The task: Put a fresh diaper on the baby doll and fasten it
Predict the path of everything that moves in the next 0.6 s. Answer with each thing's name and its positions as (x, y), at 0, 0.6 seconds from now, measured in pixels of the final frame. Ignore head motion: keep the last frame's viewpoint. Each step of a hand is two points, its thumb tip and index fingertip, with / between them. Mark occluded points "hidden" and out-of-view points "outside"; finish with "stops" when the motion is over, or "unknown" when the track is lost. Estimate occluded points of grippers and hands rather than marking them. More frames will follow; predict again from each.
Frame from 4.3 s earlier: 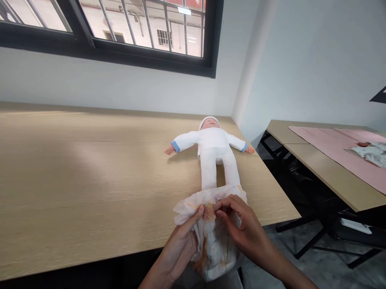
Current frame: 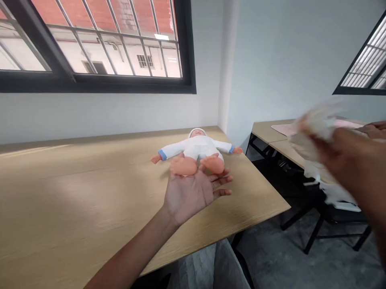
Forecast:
white diaper with orange print: (323, 149) (221, 190)
baby doll in white outfit: (199, 149) (200, 139)
left hand: (192, 156)/(217, 160) (197, 125)/(214, 121)
right hand: (314, 147)/(308, 146) (223, 220)/(207, 210)

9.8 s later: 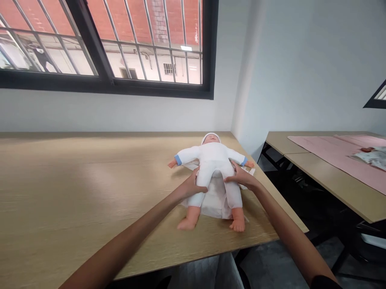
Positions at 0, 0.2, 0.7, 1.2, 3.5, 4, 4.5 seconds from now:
white diaper with orange print: (215, 197) (215, 197) (215, 197) (215, 197) (215, 162) stops
left hand: (207, 190)/(208, 166) (204, 191)/(205, 166) (203, 191)/(205, 168) (204, 190)/(206, 171) (209, 161)/(201, 165) (203, 161)/(202, 159) (198, 161)/(197, 160)
right hand: (223, 177)/(227, 158) (229, 189)/(220, 171) (244, 191)/(229, 192) (245, 190)/(231, 190) (228, 153)/(229, 153) (229, 155)/(228, 155) (230, 157)/(229, 156)

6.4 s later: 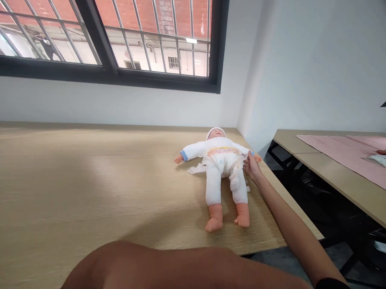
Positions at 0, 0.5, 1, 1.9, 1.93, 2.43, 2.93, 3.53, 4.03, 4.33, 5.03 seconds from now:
white diaper with orange print: (224, 161) (224, 160) (223, 161) (218, 160) (217, 159) (218, 160) (221, 158) (217, 157) stops
right hand: (248, 150)/(243, 155) (249, 148)/(244, 156) (247, 149)/(241, 154) (243, 181)/(242, 180) (242, 181)/(242, 180) (242, 161)/(245, 162) (243, 158)/(243, 156) (245, 158)/(245, 154) (248, 158)/(245, 150) (248, 157)/(245, 150) (249, 154)/(247, 147)

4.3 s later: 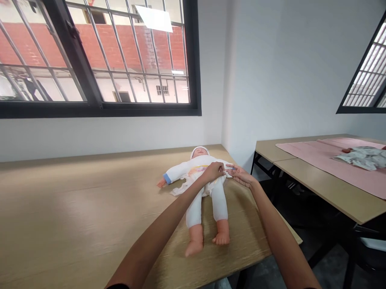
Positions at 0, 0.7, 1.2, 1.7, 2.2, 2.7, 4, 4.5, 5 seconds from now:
left hand: (224, 174)/(223, 173) (225, 174)/(225, 173) (217, 172)/(223, 171) (230, 184)/(224, 182) (233, 185)/(230, 181) (233, 187)/(227, 178) (232, 185)/(225, 173) (211, 170)/(216, 166) (182, 190)/(182, 187)
right hand: (228, 172)/(226, 166) (229, 169)/(228, 163) (232, 168)/(230, 162) (230, 165)/(230, 159) (227, 163)/(231, 158) (226, 164)/(230, 158) (222, 154)/(223, 153) unknown

